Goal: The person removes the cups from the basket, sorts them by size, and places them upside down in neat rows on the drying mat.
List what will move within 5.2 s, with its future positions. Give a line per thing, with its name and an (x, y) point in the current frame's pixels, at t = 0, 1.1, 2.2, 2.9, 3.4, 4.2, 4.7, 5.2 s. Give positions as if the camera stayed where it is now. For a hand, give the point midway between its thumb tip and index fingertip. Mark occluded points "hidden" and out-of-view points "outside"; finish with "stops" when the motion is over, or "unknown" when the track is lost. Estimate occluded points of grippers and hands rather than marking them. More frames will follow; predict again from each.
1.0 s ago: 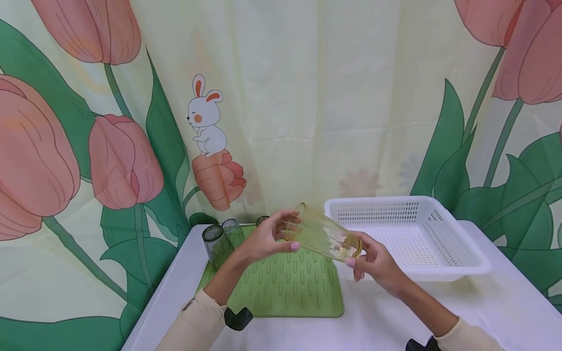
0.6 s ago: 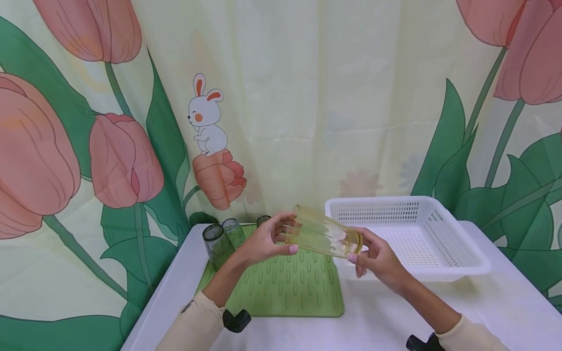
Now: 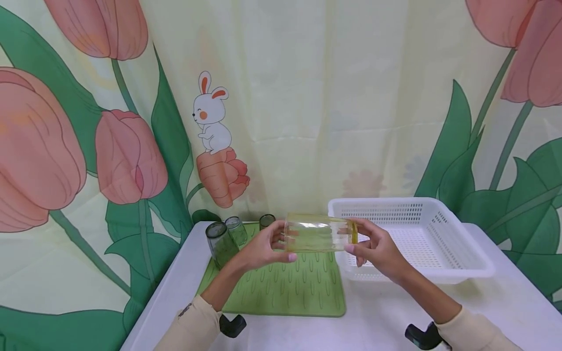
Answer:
tall yellow glass cup: (320, 234) (305, 234) (298, 239) (295, 243) (292, 243) (282, 244) (277, 242) (272, 242)
left hand: (299, 241) (292, 245) (285, 252) (270, 261) (258, 266) (234, 278) (226, 283) (220, 285)
right hand: (349, 235) (337, 227) (324, 226) (318, 226) (309, 226) (293, 225) (285, 222) (278, 223)

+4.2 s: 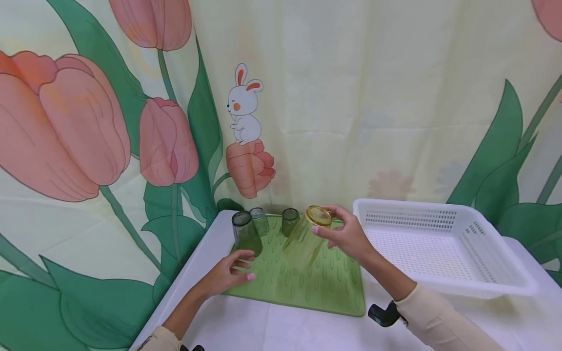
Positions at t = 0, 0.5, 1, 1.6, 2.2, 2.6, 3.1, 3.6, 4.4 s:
tall yellow glass cup: (306, 238) (301, 235) (296, 235) (293, 236) (290, 236) stops
left hand: (257, 266) (248, 270) (242, 272) (236, 274) (235, 277) (235, 281) stops
right hand: (319, 220) (311, 217) (303, 217) (298, 218) (295, 220) stops

